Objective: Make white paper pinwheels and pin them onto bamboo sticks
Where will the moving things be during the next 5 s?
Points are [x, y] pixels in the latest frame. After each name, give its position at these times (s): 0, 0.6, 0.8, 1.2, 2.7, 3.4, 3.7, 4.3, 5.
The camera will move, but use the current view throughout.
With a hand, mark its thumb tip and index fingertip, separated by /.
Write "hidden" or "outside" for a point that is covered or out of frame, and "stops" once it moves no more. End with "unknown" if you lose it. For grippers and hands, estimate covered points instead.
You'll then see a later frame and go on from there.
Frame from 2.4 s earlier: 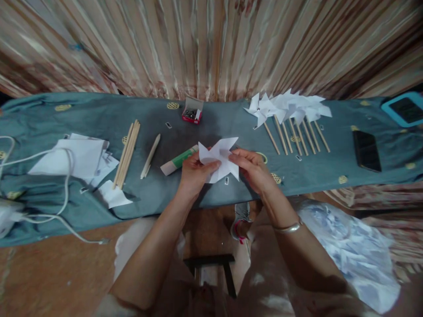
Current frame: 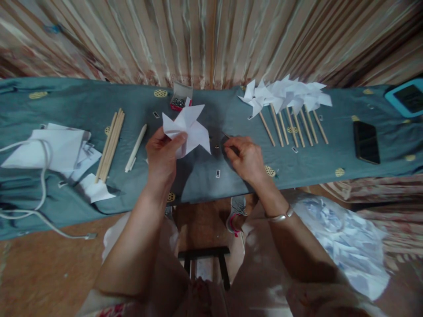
white paper pinwheel: [187, 131] [189, 133] [189, 134] [192, 136] [201, 142] [220, 150] stops
metal thumbtack: [217, 147] [217, 147] [217, 147] [217, 147] [227, 146] [222, 155] stops
left hand: [189, 133]/[181, 128] [192, 135]/[185, 127] [193, 136]/[185, 128] [196, 137]/[188, 130] [203, 146]/[196, 135] [226, 156]/[216, 142] stops
right hand: [228, 149]/[221, 150] [216, 150]/[212, 153] [218, 156]/[213, 158] [223, 155]/[219, 156] [228, 153]/[228, 154] [225, 157]/[225, 158] stops

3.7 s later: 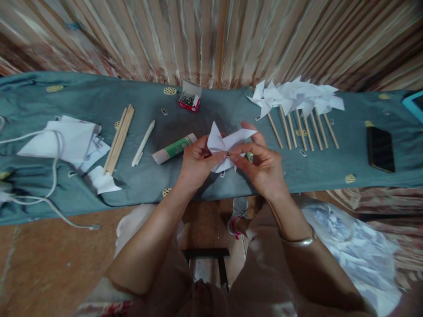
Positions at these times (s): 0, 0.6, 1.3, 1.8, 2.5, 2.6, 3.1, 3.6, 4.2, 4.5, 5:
left hand: [234, 155]/[224, 141] [233, 155]/[224, 141] [232, 157]/[223, 141] [233, 157]/[224, 143] [233, 156]/[224, 143] [232, 156]/[224, 142] [232, 155]/[222, 146] [233, 156]/[225, 151] stops

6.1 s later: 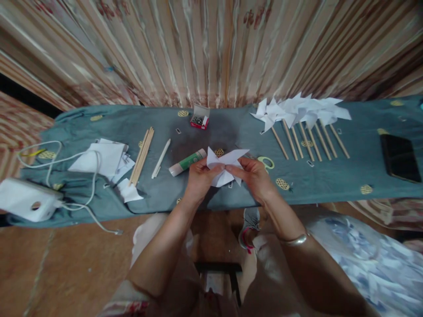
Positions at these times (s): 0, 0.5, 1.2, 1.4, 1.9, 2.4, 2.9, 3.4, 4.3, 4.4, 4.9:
white paper pinwheel: [225, 166] [226, 161] [230, 158] [230, 158] [229, 158] [267, 146] [245, 175] [242, 179] [248, 175] [248, 175] [250, 163]
bamboo stick: hidden hidden hidden [148, 148] [148, 157] [219, 181] [225, 174] [225, 180] [227, 187] stops
left hand: [229, 165]/[224, 163] [209, 163]/[205, 158] [146, 151]/[146, 149] [147, 154]/[146, 151] [149, 153]/[149, 151] [230, 176]/[222, 175] [229, 178]/[226, 184] [225, 181]/[222, 196] [229, 184]/[222, 205] [230, 184]/[223, 204] [233, 184]/[231, 197]
right hand: [224, 168]/[224, 164] [227, 161]/[227, 159] [232, 159]/[232, 157] [232, 159]/[231, 157] [232, 158]/[231, 156] [269, 149]/[260, 150] [249, 179]/[248, 174] [252, 185]/[247, 177] [260, 178]/[257, 171] [260, 177]/[257, 171] [252, 163]/[250, 160]

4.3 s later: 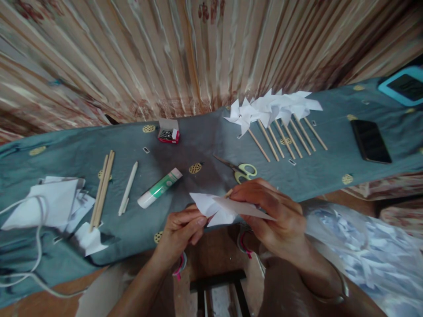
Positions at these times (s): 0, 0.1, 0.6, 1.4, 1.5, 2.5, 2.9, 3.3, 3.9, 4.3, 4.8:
white paper pinwheel: [225, 208] [225, 208] [226, 188] [203, 213] [199, 217] [200, 215] stops
bamboo stick: [206, 217] [206, 217] [208, 217] hidden hidden [203, 275] [205, 270] [207, 268] [205, 272] [205, 271] [208, 269]
left hand: [208, 215]/[204, 239] [208, 215]/[206, 238] [212, 213]/[214, 225] [202, 251]/[204, 239] [200, 254]/[203, 242] [205, 261]/[208, 250] [208, 258]/[210, 251] [208, 255]/[211, 250] [208, 260]/[210, 251] [209, 260]/[211, 252] [210, 258]/[214, 251]
right hand: [240, 205]/[232, 204] [239, 206]/[232, 203] [228, 189]/[226, 184] [200, 221]/[205, 212] [194, 224]/[202, 215] [203, 215]/[209, 213] stops

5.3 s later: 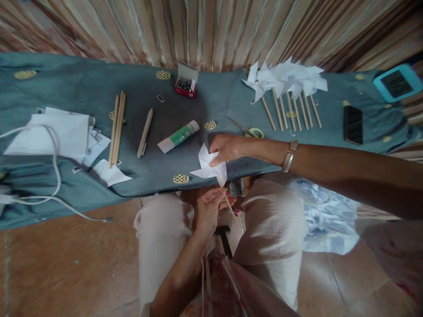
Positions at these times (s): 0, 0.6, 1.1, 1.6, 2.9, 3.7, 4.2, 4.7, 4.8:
white paper pinwheel: [211, 166] [212, 165] [212, 164] [221, 157] [219, 86] [232, 93] [244, 100] [241, 98] [241, 97]
bamboo stick: [227, 199] [220, 202] [220, 203] [225, 202] [226, 131] [230, 134] [234, 138] stops
metal thumbtack: hidden hidden hidden [221, 157] [219, 86] [232, 93] [244, 100] [241, 98] [241, 97]
left hand: [230, 189]/[226, 192] [224, 189]/[222, 193] [223, 191]/[221, 193] [231, 189]/[227, 191] [231, 122]/[225, 126] [237, 131]/[229, 132] [245, 135]/[234, 137] [243, 134]/[231, 135] [243, 133]/[231, 134]
right hand: [213, 166]/[217, 164] [213, 167]/[217, 166] [213, 167]/[219, 165] [218, 131]/[221, 145] [227, 146]/[227, 152] [263, 98]/[259, 115] [263, 92]/[260, 99] [259, 99]/[258, 106] [258, 100]/[258, 107]

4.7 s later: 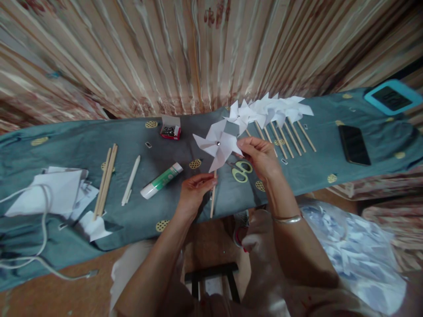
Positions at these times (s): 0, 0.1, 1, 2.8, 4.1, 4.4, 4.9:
white paper pinwheel: [218, 144] [217, 143] [212, 140] [227, 148] [219, 143] [219, 143] [229, 149]
metal thumbtack: [218, 144] [217, 143] [212, 140] [227, 148] [219, 143] [219, 143] [229, 149]
right hand: [235, 143]/[238, 147] [234, 145]/[238, 148] [222, 156]/[225, 161] [239, 143]/[242, 146] [228, 153]/[231, 155] [226, 155]/[228, 156] [250, 131]/[238, 144]

